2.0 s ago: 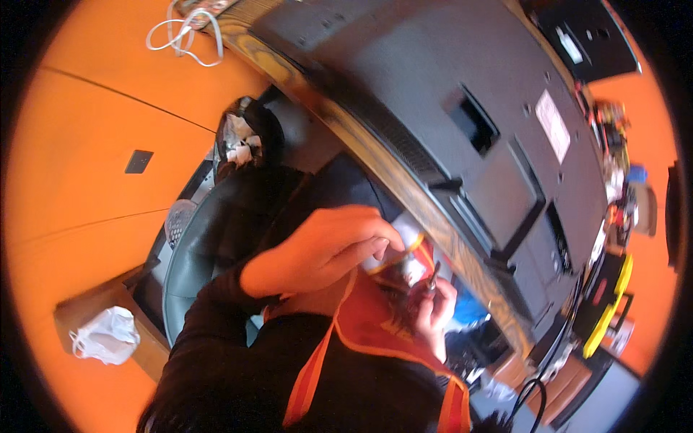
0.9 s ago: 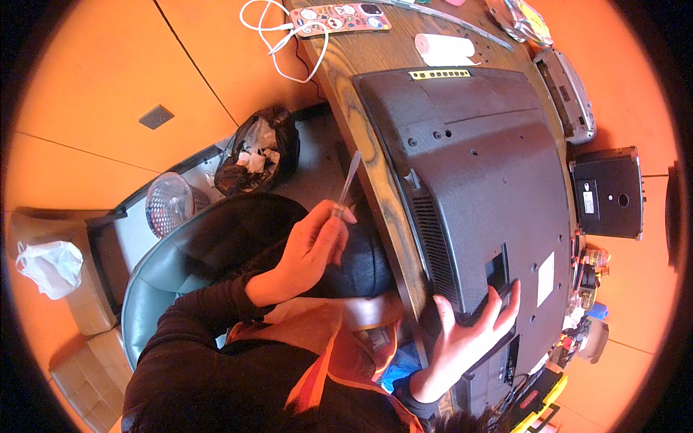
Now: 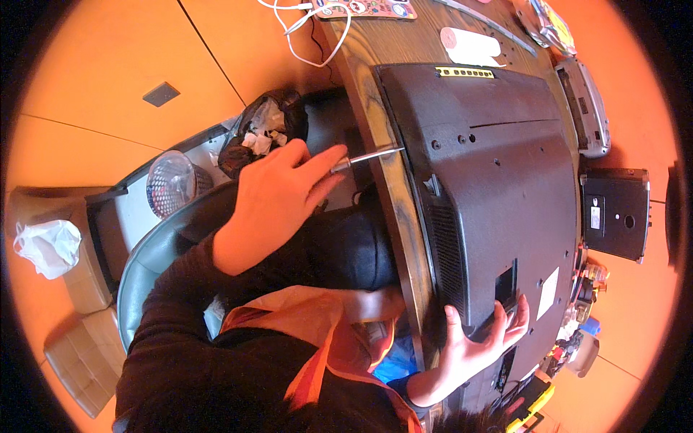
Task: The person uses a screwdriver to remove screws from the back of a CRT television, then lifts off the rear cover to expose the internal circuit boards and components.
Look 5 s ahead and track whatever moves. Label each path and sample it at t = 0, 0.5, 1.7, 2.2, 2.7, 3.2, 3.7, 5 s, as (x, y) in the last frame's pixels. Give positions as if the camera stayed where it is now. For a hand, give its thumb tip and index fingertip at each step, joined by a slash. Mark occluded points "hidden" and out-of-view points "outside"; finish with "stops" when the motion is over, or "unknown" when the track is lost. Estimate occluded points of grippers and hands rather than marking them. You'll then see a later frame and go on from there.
red-handled flathead screwdriver: (346, 162) (340, 155) (357, 174) (339, 182) (332, 174) (356, 189) (337, 171) (371, 330)
left hand: (332, 179)/(337, 151) (318, 168)/(335, 137) (354, 188)/(340, 190) (333, 180)/(330, 202) (323, 175)/(315, 194) (352, 204)/(349, 211) (335, 185)/(320, 179) (374, 340)/(383, 345)
right hand: (450, 303)/(494, 303) (449, 303)/(490, 306) (450, 306)/(492, 300) (433, 314)/(476, 311) (430, 313)/(473, 311) (434, 315)/(479, 316) (433, 314)/(506, 300) (355, 348)/(380, 334)

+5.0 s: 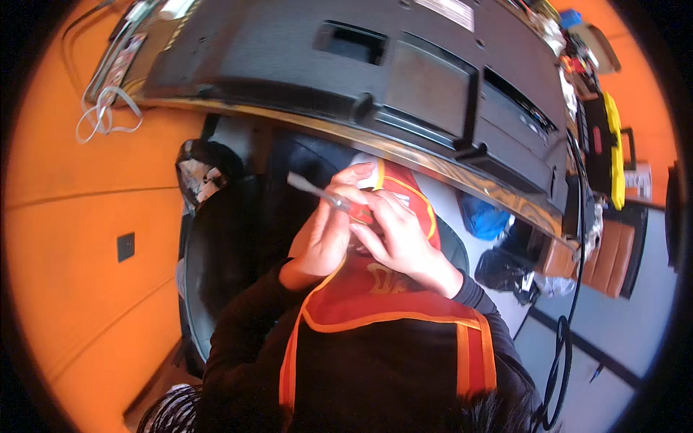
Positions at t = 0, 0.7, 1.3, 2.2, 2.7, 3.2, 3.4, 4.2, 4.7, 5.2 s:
red-handled flathead screwdriver: (338, 201) (476, 265) (375, 154) (368, 185) (149, 43) (186, 42) (183, 64) outside outside hidden
yellow-handled screwdriver: hidden hidden (590, 176) (590, 176) (590, 176) (590, 176) (598, 178) (630, 186) (545, 289) (471, 240)
left hand: (341, 205)/(364, 202) (396, 208)/(413, 179) (349, 149)/(360, 163) (370, 190)/(379, 187) (148, 51)/(153, 46) (153, 37)/(192, 7) (178, 58)/(192, 43) outside (279, 35)/outside (401, 226)/(416, 204)
right hand: (354, 230)/(353, 196) (462, 274)/(481, 250) (592, 196)/(601, 194) (574, 71)/(575, 65) (588, 116)/(587, 95) (595, 197)/(595, 190) (585, 187)/(584, 182) (628, 200)/(632, 196) (556, 293)/(553, 279) (493, 252)/(526, 225)

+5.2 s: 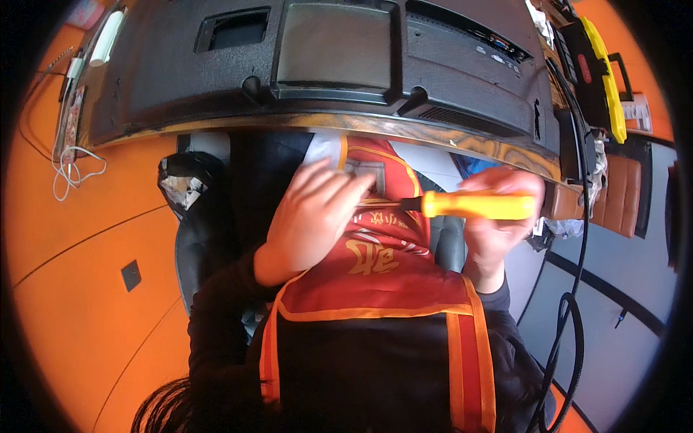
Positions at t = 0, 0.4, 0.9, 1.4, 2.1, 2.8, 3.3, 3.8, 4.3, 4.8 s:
yellow-handled screwdriver: (444, 204) (489, 138) (477, 95) (472, 76) (462, 93) (453, 96) (447, 60) (440, 47) (458, 53) (449, 48)
left hand: (361, 201)/(372, 174) (335, 181)/(342, 147) (332, 180)/(341, 152) (343, 182)/(350, 157) (341, 179)/(351, 158) (430, 120)/(429, 93) (436, 101)/(429, 63) (431, 75)/(429, 46) (439, 78)/(437, 36) (457, 71)/(461, 30)
right hand: (462, 220)/(503, 180) (523, 141)/(588, 125) (466, 68)/(548, 41) (466, 67)/(486, 38) (568, 93)/(533, 68) (561, 18)/(485, 31) (445, 69)/outside (465, 55)/outside (447, 31)/outside (464, 36)/outside

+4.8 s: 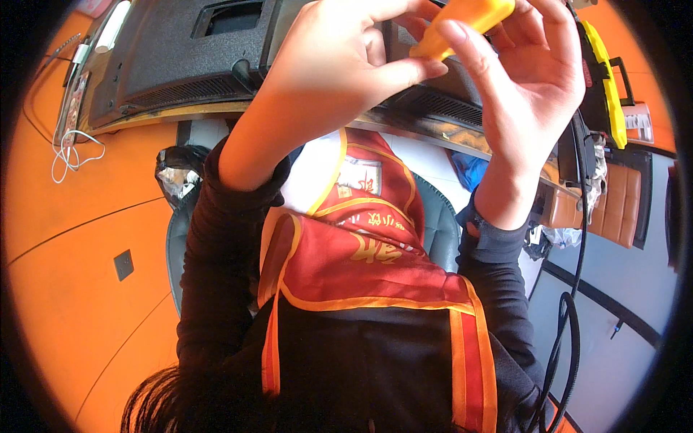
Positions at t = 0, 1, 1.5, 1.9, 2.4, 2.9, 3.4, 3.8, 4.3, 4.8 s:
yellow-handled screwdriver: (439, 39) (442, 39) (455, 45) (446, 47) (454, 54) (437, 60) (428, 50) (432, 48) (432, 50) (438, 53)
left hand: (442, 58)/(448, 19) (436, 61)/(438, 22) (352, 42)/(359, 11) (360, 58)/(367, 34) (354, 53)/(372, 31) (351, 55)/(365, 34) (372, 71)/(381, 28) (400, 82)/(406, 59) (399, 90)/(408, 59) (395, 85)/(410, 59)
right hand: (445, 19)/outside (449, 8)/outside (478, 19)/outside (465, 26)/outside (473, 30)/outside (445, 46)/outside (456, 32)/outside (449, 37)/outside (446, 33)/outside (481, 24)/outside

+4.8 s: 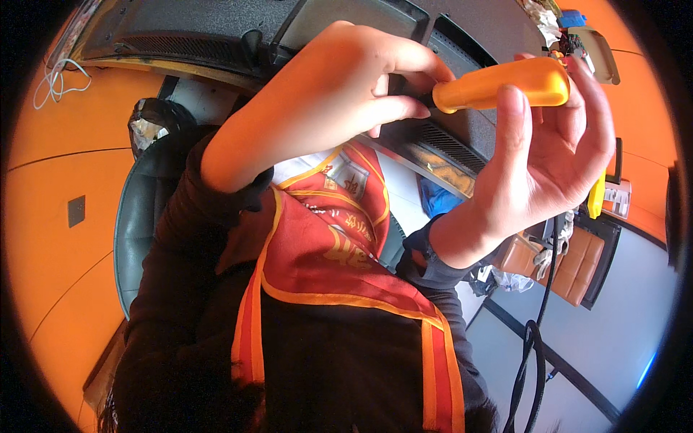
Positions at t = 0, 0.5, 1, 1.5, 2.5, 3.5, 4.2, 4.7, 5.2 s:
yellow-handled screwdriver: (466, 92) (469, 96) (469, 98) (463, 93) (460, 93) (473, 98) (466, 101) (469, 97) (480, 108)
left hand: (407, 106)/(431, 85) (416, 101)/(445, 75) (416, 102)/(446, 78) (413, 100)/(443, 70) (417, 110)/(449, 76) (380, 175)/(380, 164) (363, 138)/(385, 136) (360, 117)/(389, 125) (359, 129)/(387, 134)
right hand: (521, 83)/(579, 65) (531, 89)/(585, 69) (533, 87)/(582, 69) (521, 85)/(581, 65) (495, 84)/(578, 56) (503, 85)/(583, 70) (519, 93)/(581, 67) (515, 93)/(589, 76) (526, 110)/(608, 112)

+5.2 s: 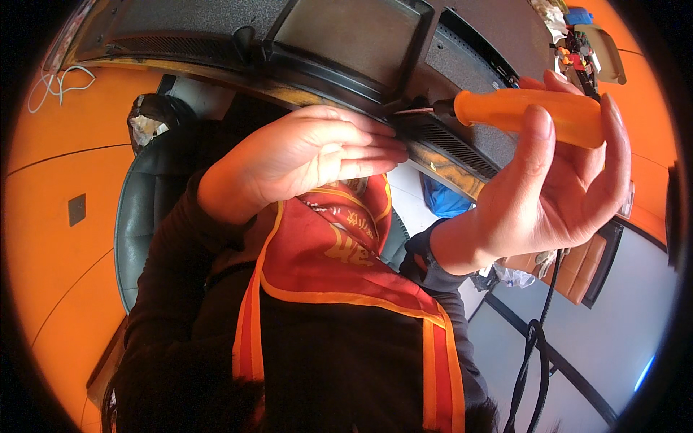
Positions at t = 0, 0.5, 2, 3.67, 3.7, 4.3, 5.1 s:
yellow-handled screwdriver: (487, 109) (473, 111) (469, 109) (477, 126) (478, 126) (475, 128) (473, 105)
left hand: (360, 126)/(388, 131) (359, 124)/(389, 129) (414, 113)/(431, 90) (380, 158)/(387, 146) stops
right hand: (536, 114)/(622, 122) (521, 102)/(602, 106) (524, 119)/(595, 93) (517, 128)/(594, 114) (520, 126)/(595, 113) (507, 117)/(610, 146) (526, 95)/(588, 72)

